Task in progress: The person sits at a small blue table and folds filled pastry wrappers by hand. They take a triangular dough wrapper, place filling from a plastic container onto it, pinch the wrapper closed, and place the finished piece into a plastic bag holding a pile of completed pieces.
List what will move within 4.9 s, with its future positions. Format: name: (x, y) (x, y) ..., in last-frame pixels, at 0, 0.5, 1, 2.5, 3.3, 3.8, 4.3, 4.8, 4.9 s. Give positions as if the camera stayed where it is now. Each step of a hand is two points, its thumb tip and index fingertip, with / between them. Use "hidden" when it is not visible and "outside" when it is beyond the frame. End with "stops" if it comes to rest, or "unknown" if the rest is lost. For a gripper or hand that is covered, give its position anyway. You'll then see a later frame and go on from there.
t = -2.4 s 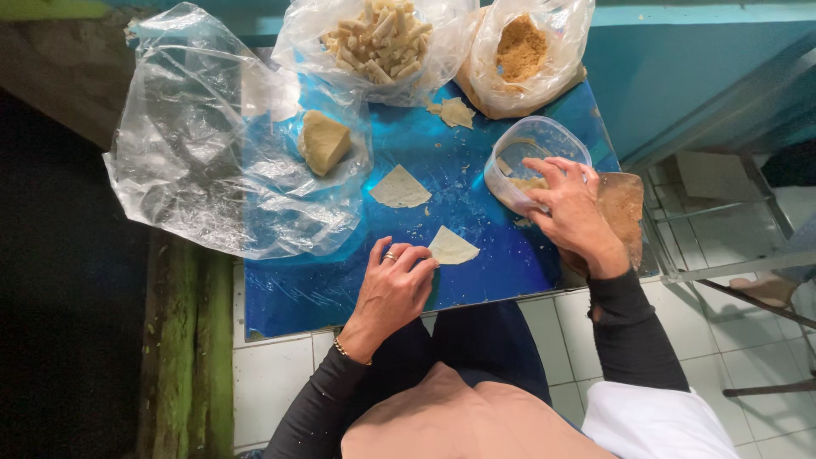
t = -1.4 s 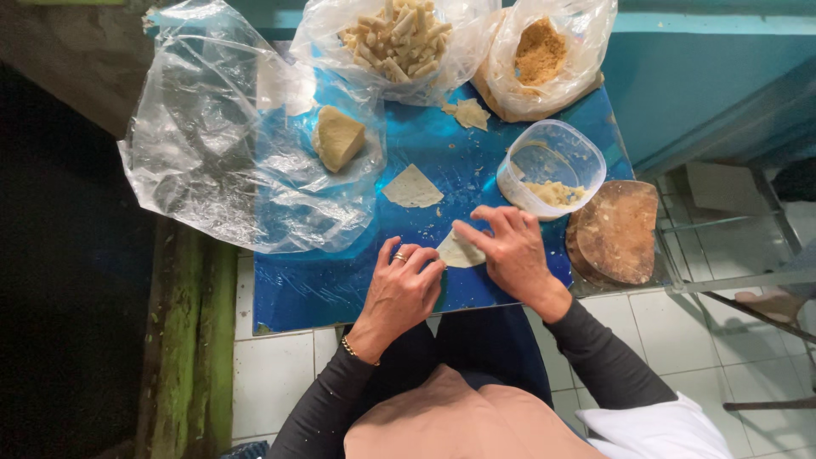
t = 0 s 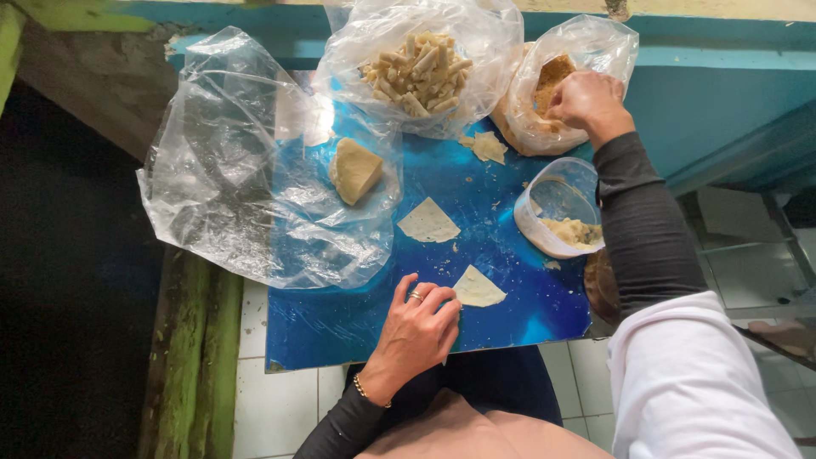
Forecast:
small plastic spoon: hidden hidden hidden (496, 286) (594, 148) (572, 120) stops
left hand: (454, 320)/(455, 310) (453, 320)/(454, 311) (453, 319)/(455, 309) (463, 322)/(481, 297) (459, 319)/(467, 293) (439, 309)/(436, 297) (455, 306)/(447, 304) stops
right hand: (551, 118)/(555, 110) (550, 118)/(552, 111) (566, 96)/(559, 99) (520, 281)/(513, 274) (634, 144)/(622, 145) (571, 107)/(580, 100) (495, 306)/(502, 301) (495, 303)/(504, 287) (493, 303)/(501, 286)

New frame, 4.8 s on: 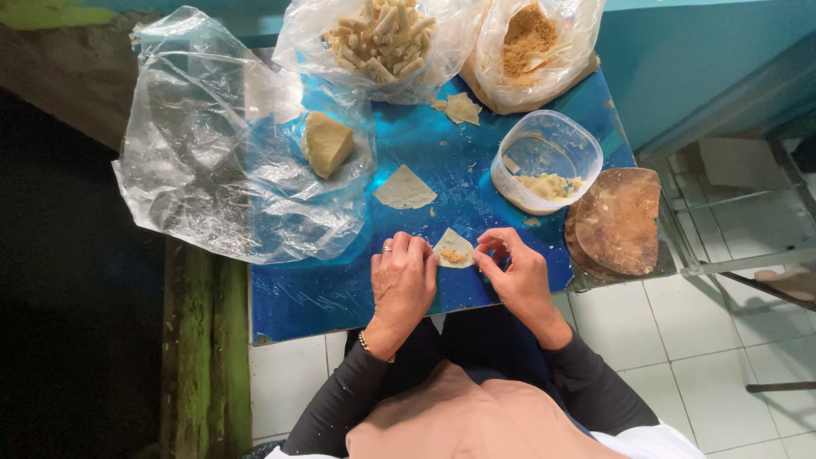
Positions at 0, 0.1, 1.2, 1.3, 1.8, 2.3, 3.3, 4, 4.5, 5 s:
triangular dough wrapper: (453, 250) (452, 249) (451, 250) (453, 249) (452, 247) (449, 244) (448, 238) (452, 230) (440, 222) hidden
left hand: (436, 255)/(428, 256) (436, 256)/(426, 254) (445, 262)/(437, 249) (448, 265)/(441, 250) (446, 265)/(442, 249) (444, 252)/(438, 251) (441, 235)/(438, 236) (442, 241)/(442, 231) (430, 219)/(429, 221) (421, 233)/(417, 216)
right hand: (475, 255)/(484, 239) (473, 255)/(480, 238) (469, 265)/(468, 251) (468, 265)/(466, 252) (461, 271)/(453, 259) (451, 253)/(456, 244) (453, 248)/(453, 240) (461, 232)/(454, 222) (442, 226)/(441, 214) (409, 1)/(412, 4)

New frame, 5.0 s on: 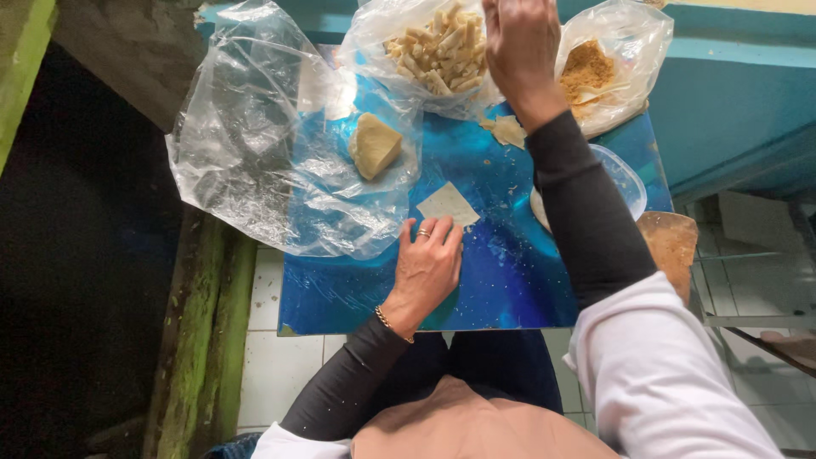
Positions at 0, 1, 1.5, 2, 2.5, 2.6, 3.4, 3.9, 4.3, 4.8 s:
triangular dough wrapper: (447, 207) (478, 261) (477, 268) (489, 257) stops
left hand: (459, 248)/(458, 230) (475, 266)/(474, 259) (473, 257)/(476, 241) (460, 283)/(475, 270) (461, 289)/(477, 276) (461, 289)/(477, 276) (460, 287)/(472, 270) stops
right hand: (484, 22)/(486, 25) (504, 266)/(493, 259) (501, 264)/(502, 256) (584, 251)/(596, 237) (592, 248)/(602, 237) (594, 248)/(602, 233) (507, 253)/(483, 234) (518, 262)/(490, 250) (524, 247)/(499, 235) (558, 206)/(545, 201)

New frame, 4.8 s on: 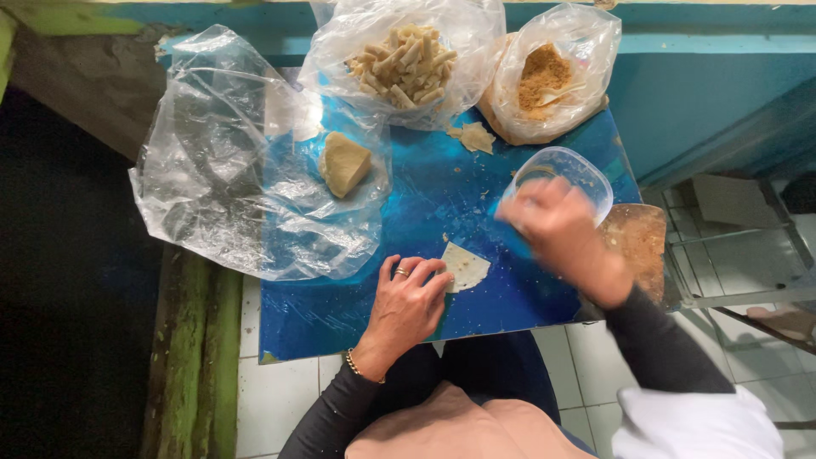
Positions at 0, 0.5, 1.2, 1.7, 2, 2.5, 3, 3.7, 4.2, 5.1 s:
small plastic spoon: (557, 96) (562, 94) (569, 92) (569, 95) (570, 95) (509, 214) (473, 266) (514, 212) hidden hidden
left hand: (440, 294)/(447, 280) (440, 294)/(445, 281) (440, 295)/(443, 282) (439, 296)/(443, 283) (439, 296)/(444, 285) (432, 288)/(440, 274) (442, 297)/(461, 274) (434, 291)/(432, 278) (439, 289)/(428, 284) (457, 292)/(451, 282)
right hand: (527, 209)/(513, 205) (541, 89)/(542, 90) (587, 82)/(588, 84) (591, 86)/(589, 88) (591, 88)/(590, 90) (536, 202)/(530, 203) (492, 263)/(486, 260) (545, 198)/(540, 197) (543, 97)/(555, 97) (475, 285)/(479, 270)

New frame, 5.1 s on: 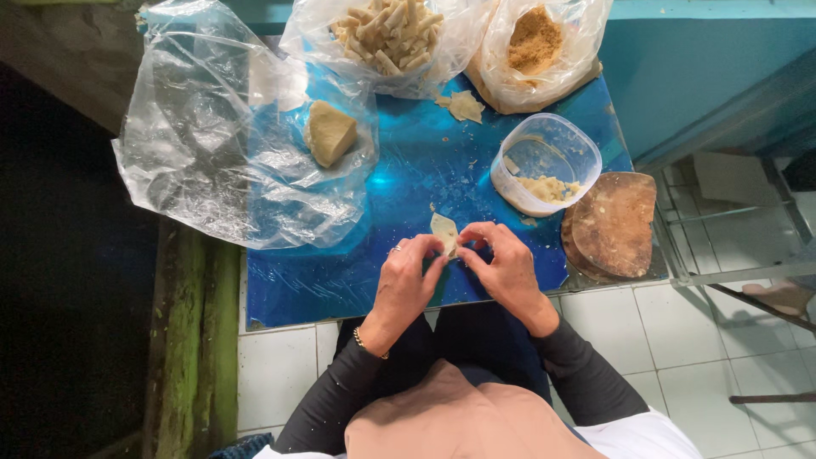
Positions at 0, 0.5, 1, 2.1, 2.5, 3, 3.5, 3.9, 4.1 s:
triangular dough wrapper: (445, 236) (442, 234) (441, 234) (444, 233) (441, 232) (436, 223) (429, 200) hidden hidden
left hand: (442, 257)/(436, 247) (437, 254)/(433, 253) (435, 242)/(433, 240) (439, 244)/(434, 242) (438, 239)/(433, 232) (438, 231)/(437, 220) (425, 203)/(422, 199) (426, 208)/(424, 202) (429, 214)/(427, 205)
right hand: (460, 251)/(465, 235) (457, 256)/(447, 243) (451, 243)/(448, 235) (447, 242)/(449, 237) (448, 240)/(451, 233) (453, 230)/(448, 219) (441, 198)/(438, 192) (400, 13)/outside (408, 1)/outside

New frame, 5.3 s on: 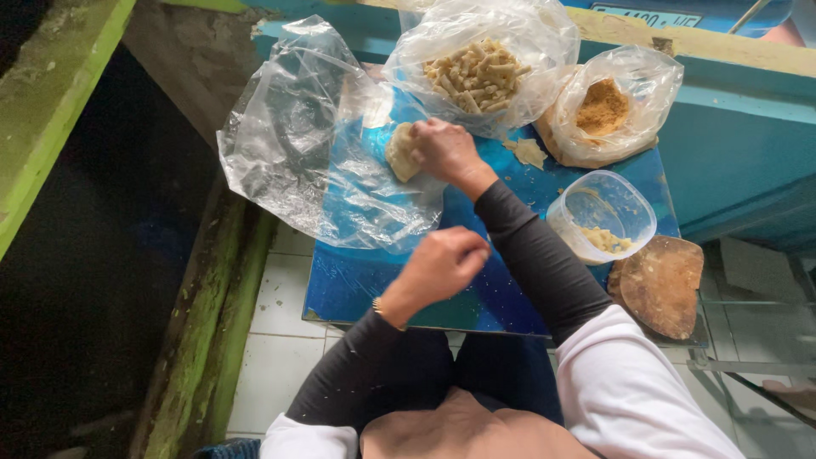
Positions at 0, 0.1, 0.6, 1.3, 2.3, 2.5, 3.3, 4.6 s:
stack of dough wrappers: (404, 150) (407, 148) (449, 123) (482, 245) (481, 253) (480, 253) (474, 275) (474, 198)
left hand: (477, 247)/(478, 244) (407, 193)/(416, 187) (392, 166)/(404, 155) (460, 241)/(477, 222) (468, 254)/(477, 233) (471, 254)/(478, 232) (471, 287)/(466, 240) (473, 237)/(458, 194)
right hand: (416, 152)/(419, 136) (426, 139)/(420, 124) (471, 126)/(459, 116) (491, 272)/(500, 254) (494, 276)/(498, 265) (496, 269)/(498, 263) (518, 260)/(510, 255) (484, 196)/(481, 185)

